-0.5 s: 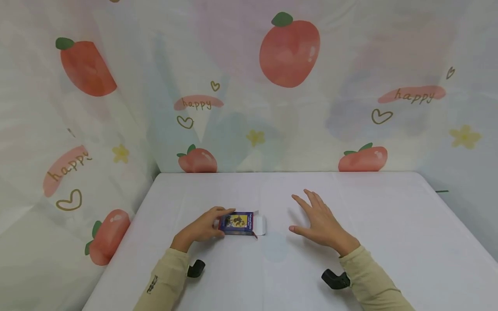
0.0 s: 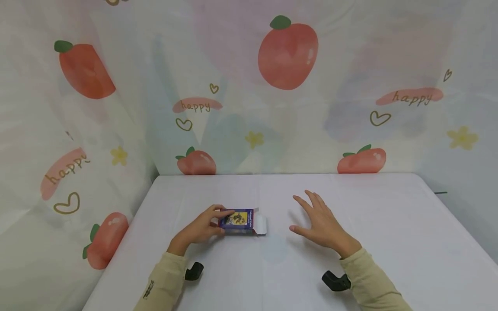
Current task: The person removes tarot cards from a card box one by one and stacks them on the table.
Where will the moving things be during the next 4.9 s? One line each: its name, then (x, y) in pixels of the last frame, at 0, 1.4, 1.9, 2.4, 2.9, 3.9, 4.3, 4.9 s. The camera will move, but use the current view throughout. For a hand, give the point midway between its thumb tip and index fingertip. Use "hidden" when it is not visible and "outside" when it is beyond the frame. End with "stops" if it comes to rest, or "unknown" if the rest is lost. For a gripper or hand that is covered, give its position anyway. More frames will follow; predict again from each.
purple tarot card box: (237, 221) (248, 199) (251, 199) stops
left hand: (238, 220) (246, 201) (249, 202) stops
right hand: (300, 211) (291, 194) (287, 198) (285, 201) (283, 205) (282, 208) (284, 209) (288, 204)

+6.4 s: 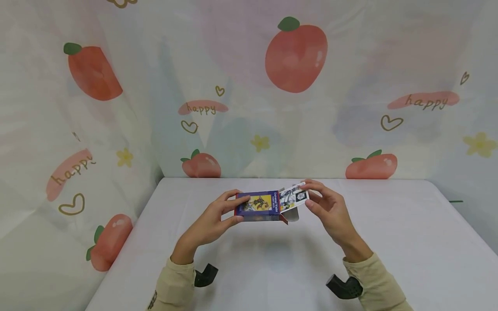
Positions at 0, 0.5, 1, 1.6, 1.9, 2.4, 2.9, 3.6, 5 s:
colorful illustrated tarot card: (293, 197) (308, 193) (332, 197) (337, 199) (334, 190) (337, 191) (328, 196) (322, 206) (316, 219)
right hand: (311, 195) (331, 183) (355, 171) (347, 175) (350, 169) (346, 179) (338, 184) (331, 196) (326, 216)

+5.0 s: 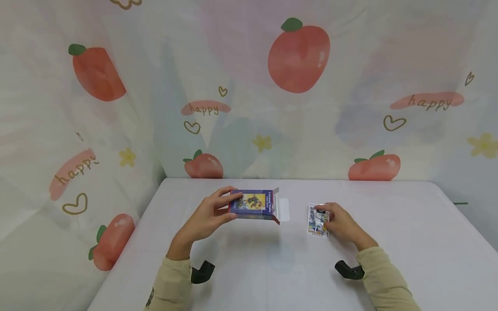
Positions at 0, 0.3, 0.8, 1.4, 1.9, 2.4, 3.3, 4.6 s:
right hand: (328, 217) (325, 218) (325, 219) (325, 214) (322, 199) (308, 198) (290, 209) (290, 210)

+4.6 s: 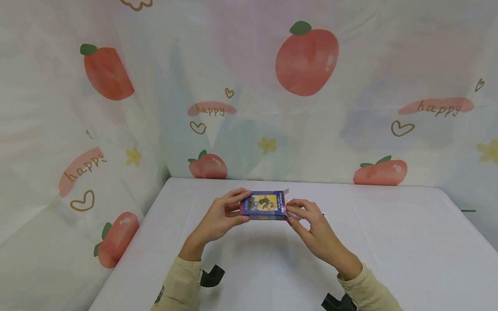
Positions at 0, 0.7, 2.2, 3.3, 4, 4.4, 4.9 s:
white line-drawing tarot card: hidden (287, 204) (292, 201) (300, 196) (314, 193) (324, 194) (329, 199)
right hand: (294, 213) (296, 212) (307, 205) (325, 196) (339, 190) (344, 188) (347, 188)

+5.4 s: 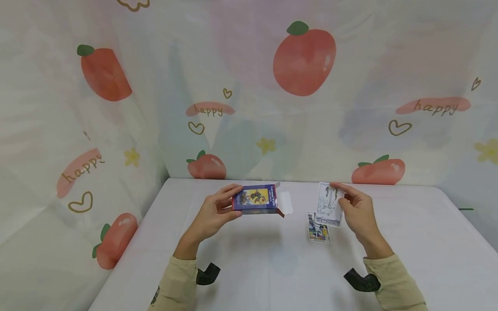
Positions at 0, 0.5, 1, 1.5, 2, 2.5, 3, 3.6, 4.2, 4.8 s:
white line-drawing tarot card: (329, 204) (329, 208) (328, 213) (328, 215) (323, 219) (321, 222) (320, 225) stops
right hand: (344, 190) (343, 193) (340, 198) (339, 200) (335, 205) (332, 212) (332, 215) stops

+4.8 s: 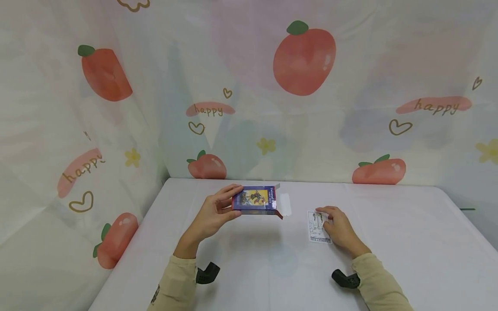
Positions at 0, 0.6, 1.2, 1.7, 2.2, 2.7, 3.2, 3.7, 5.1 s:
purple tarot card box: (254, 200) (254, 200) (255, 199) (255, 200) (256, 200) (259, 203) (262, 204) stops
right hand: (329, 216) (330, 213) (330, 205) (326, 200) (320, 198) (311, 201) (300, 209) stops

